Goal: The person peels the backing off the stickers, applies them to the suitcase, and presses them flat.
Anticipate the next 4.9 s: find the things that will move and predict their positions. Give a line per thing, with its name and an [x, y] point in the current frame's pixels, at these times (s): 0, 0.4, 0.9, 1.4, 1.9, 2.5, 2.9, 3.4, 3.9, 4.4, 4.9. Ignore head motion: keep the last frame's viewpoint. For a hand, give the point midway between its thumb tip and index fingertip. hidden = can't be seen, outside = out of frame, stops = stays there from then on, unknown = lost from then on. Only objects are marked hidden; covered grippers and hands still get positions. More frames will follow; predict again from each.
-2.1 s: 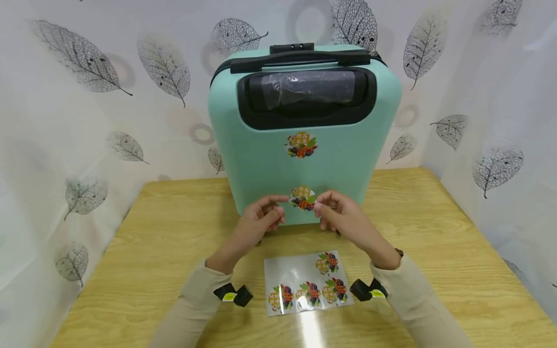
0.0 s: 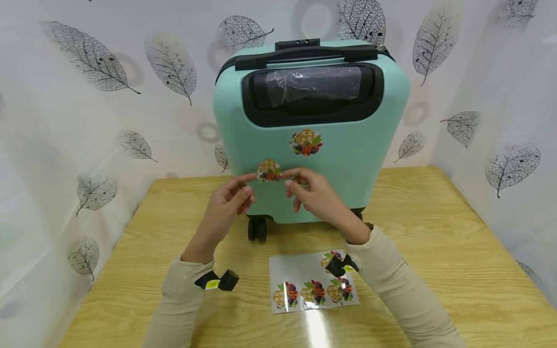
left hand: [253, 182] [252, 182] [251, 183] [248, 184] [259, 175] [263, 178] [266, 188] [266, 190] [263, 178] [261, 173] [262, 187]
right hand: [282, 179] [281, 180] [283, 181] [286, 183] [272, 177] [273, 180] [274, 189] [276, 191] [276, 177] [274, 170] [277, 185]

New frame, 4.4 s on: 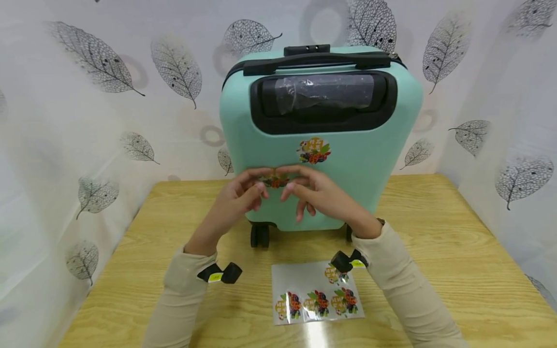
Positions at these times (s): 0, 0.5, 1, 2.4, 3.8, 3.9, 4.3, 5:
left hand: [267, 180] [267, 193] [271, 202] [310, 256] [306, 274] [305, 275] stops
right hand: [281, 177] [283, 192] [280, 201] [343, 262] [341, 275] [342, 274] [340, 281] [338, 279]

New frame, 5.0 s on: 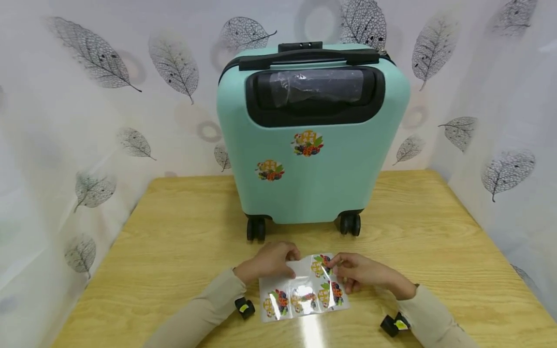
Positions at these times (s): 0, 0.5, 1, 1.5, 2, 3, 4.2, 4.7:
round fruit sticker: [322, 266] [320, 268] [318, 268] [316, 269] [317, 268] [327, 266] [343, 265] [351, 266]
left hand: [298, 270] [307, 274] [306, 275] [308, 273] [308, 274] [306, 269] [300, 265] [297, 263]
right hand: [332, 270] [330, 271] [320, 271] [313, 274] [314, 274] [324, 269] [355, 266] [366, 269]

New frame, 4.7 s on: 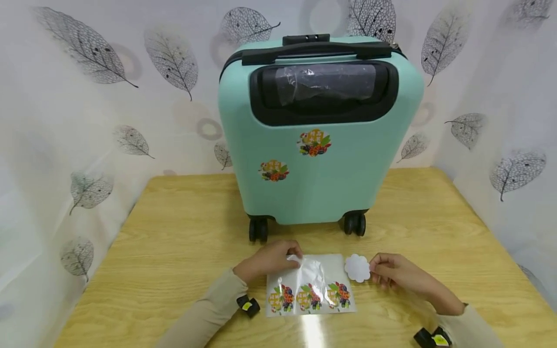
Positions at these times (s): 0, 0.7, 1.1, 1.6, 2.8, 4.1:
round fruit sticker: [357, 268] [352, 264] [344, 259] [331, 253] [328, 245] [322, 206]
left hand: [301, 264] [308, 259] [326, 260] [327, 266] [319, 248] [308, 215]
right hand: [372, 271] [366, 268] [357, 263] [345, 258] [339, 249] [333, 209]

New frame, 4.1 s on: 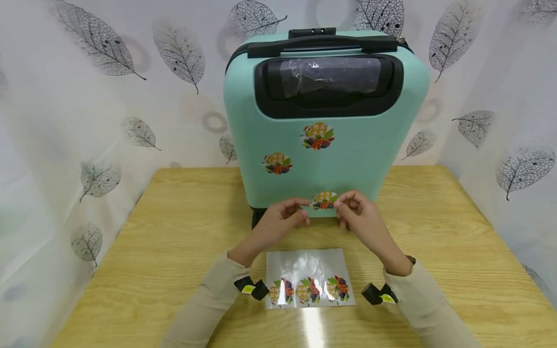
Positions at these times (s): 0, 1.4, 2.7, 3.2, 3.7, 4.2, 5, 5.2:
round fruit sticker: [325, 200] [325, 171] stops
left hand: [310, 209] [310, 182] [310, 184] [308, 185] [317, 178] [313, 183] [317, 178] [319, 175]
right hand: [335, 204] [336, 178] [338, 178] [338, 180] [332, 176] [327, 186] [333, 170] [330, 166]

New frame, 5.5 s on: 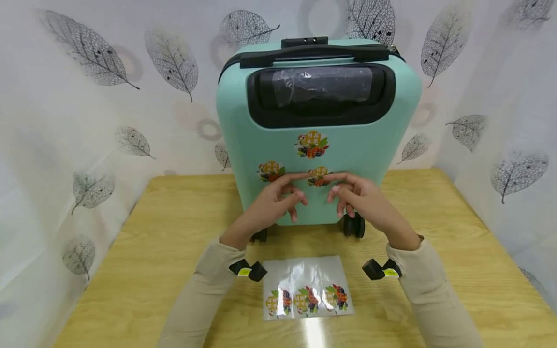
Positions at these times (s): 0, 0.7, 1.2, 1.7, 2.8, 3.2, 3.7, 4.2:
round fruit sticker: [278, 303] [278, 303] [278, 303] [278, 303] [278, 303] [287, 300] [292, 298] hidden
glossy white sticker sheet: [307, 287] [307, 287] [307, 287] [307, 287] [311, 286] [313, 285] [315, 285] [317, 281]
left hand: [307, 184] [279, 233] [257, 261] [262, 278] [278, 287] [283, 288] [288, 287] [291, 288]
right hand: [328, 183] [334, 224] [307, 260] [292, 286] [290, 288] [291, 290] [291, 294] [292, 294]

